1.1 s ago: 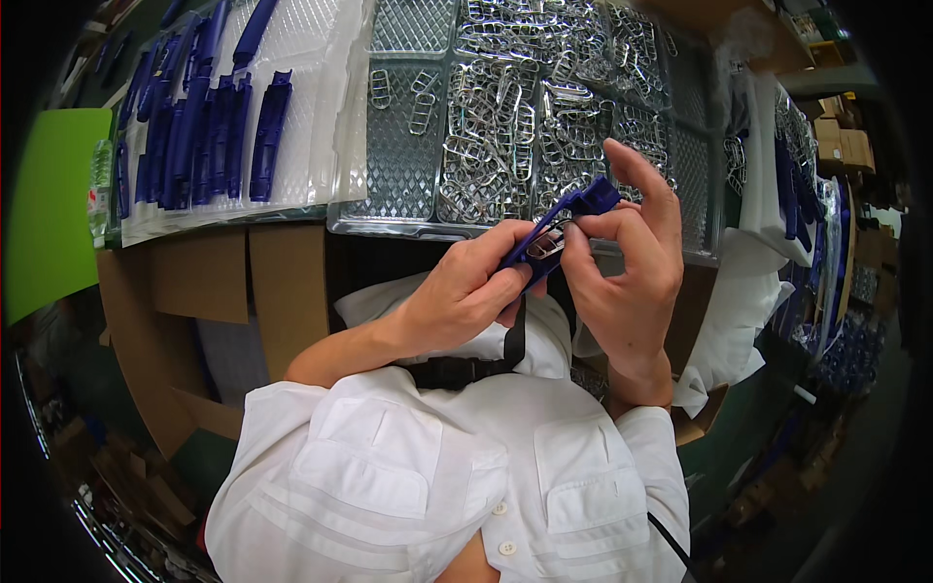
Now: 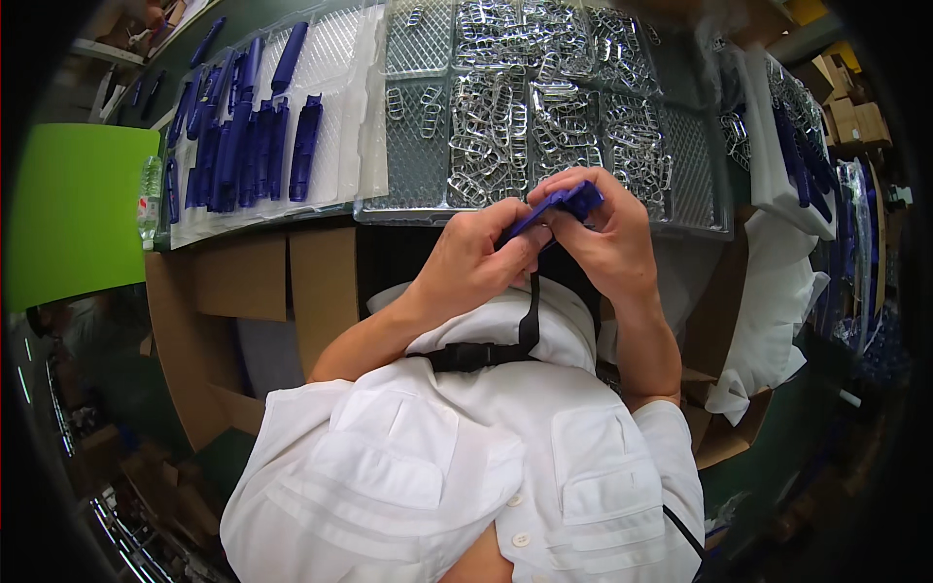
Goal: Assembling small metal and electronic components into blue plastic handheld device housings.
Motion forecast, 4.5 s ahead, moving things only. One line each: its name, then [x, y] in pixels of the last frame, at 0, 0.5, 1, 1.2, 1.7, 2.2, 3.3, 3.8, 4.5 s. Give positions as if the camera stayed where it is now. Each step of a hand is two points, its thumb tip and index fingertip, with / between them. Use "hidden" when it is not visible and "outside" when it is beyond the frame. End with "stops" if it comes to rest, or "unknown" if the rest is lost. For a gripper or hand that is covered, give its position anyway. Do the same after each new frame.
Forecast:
blue plastic housing: [551, 213] [571, 257] outside outside stops
blue plastic housing: hidden hidden hidden hidden hidden [248, 387] [275, 372] [242, 369] [508, 212]
chrome button frame: [542, 226] [593, 241] outside hidden hidden hidden hidden hidden hidden
chrome button frame: hidden hidden hidden hidden hidden [565, 97] [594, 107] [547, 156] [498, 218]
left hand: [537, 237]/[543, 235] [533, 280]/[541, 214] outside outside [242, 362]/[234, 361] [254, 409]/[245, 407] [266, 379]/[261, 387] [243, 366]/[244, 366] [487, 249]/[507, 221]
right hand: [555, 212]/[555, 190] [603, 241]/[612, 205] [601, 195]/[596, 173] [593, 183]/[587, 165] [535, 131]/[524, 116] [585, 112]/[578, 103] [606, 111]/[604, 93] [562, 145]/[556, 135] [524, 205]/[522, 189]

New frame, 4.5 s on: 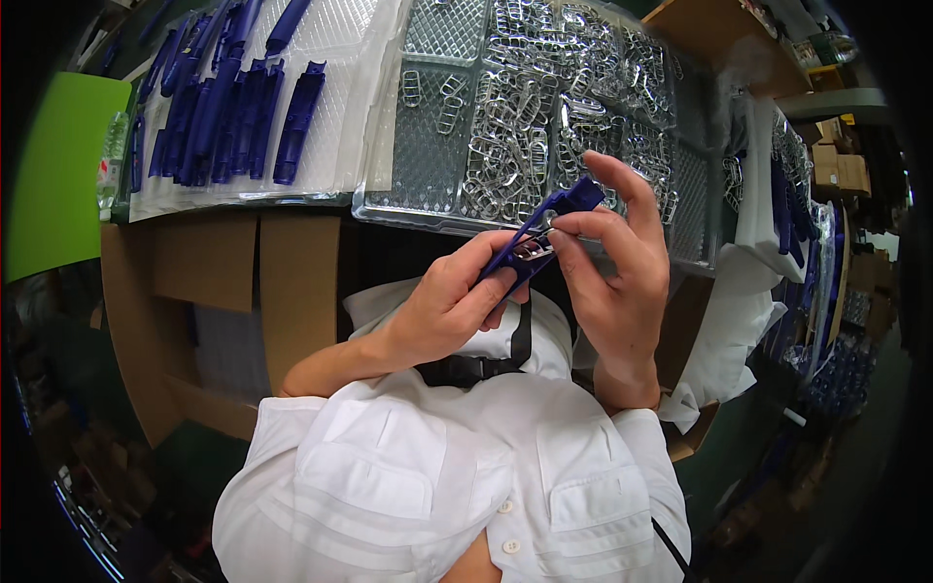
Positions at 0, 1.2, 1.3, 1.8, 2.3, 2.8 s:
blue plastic housing: [539, 236] [539, 246] [536, 243] [549, 260] [533, 64] hidden
chrome button frame: [535, 245] [532, 254] [531, 249] [567, 266] [554, 59] hidden
left hand: [506, 269]/[529, 242] [518, 254]/[522, 263] [519, 254]/[520, 257] [505, 284]/[522, 223] [506, 96]/[498, 41] [180, 58]/[158, 46]
right hand: [562, 235]/[567, 220] [546, 241]/[558, 216] [546, 237]/[560, 213] [586, 250]/[621, 237] [625, 217]/[640, 212] [636, 235]/[640, 230]

